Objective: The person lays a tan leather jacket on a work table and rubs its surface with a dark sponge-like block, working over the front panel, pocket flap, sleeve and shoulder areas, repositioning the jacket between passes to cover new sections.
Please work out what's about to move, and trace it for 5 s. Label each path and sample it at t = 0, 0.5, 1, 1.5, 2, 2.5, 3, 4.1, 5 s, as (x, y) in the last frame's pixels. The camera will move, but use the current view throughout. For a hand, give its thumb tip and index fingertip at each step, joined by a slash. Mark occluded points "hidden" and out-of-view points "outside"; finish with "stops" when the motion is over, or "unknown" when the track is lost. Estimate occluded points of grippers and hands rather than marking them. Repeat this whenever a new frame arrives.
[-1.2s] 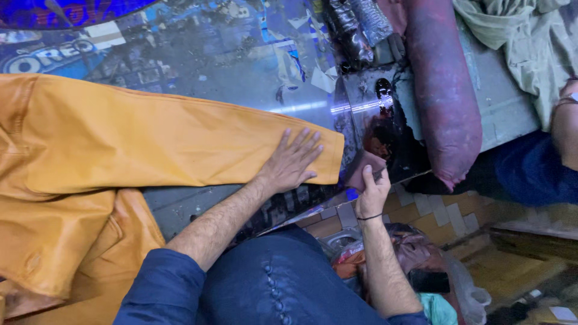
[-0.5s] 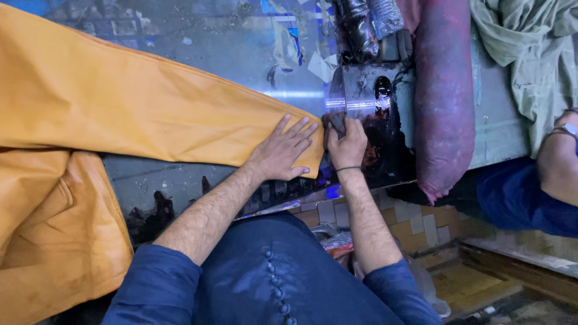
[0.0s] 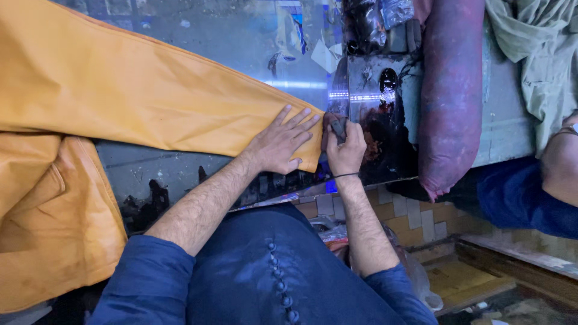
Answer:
dark sponge block: (336, 127) (325, 160) (316, 106) (310, 145) (309, 109) (297, 159) (317, 159) (301, 165) (392, 87)
left hand: (296, 165)/(310, 133) (300, 155)/(310, 133) (282, 164)/(283, 137) (276, 153)/(274, 136) (269, 158)/(277, 117) (270, 158)/(279, 116) (270, 162)/(282, 120) (247, 163)/(258, 118) (230, 152)/(229, 118)
right hand: (328, 135)/(335, 130) (328, 162)/(334, 153) (314, 122)/(313, 108) (321, 152)/(313, 136) (328, 116)/(316, 101) (315, 160)/(301, 152) (328, 166)/(313, 155) (309, 172)/(308, 158) (399, 91)/(405, 81)

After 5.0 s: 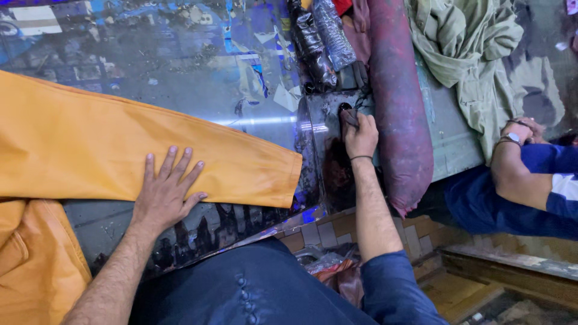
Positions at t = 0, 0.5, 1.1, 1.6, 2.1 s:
dark sponge block: (350, 119) (345, 171) (339, 163) (342, 175) (276, 177)
left hand: (205, 195)/(201, 163) (204, 196)/(200, 164) (211, 211)/(214, 174) (211, 220)/(222, 185) (184, 190)/(199, 163)
right hand: (356, 122)/(360, 114) (355, 173)/(358, 165) (352, 170)/(345, 160) (349, 181)/(352, 174) (290, 172)/(295, 162)

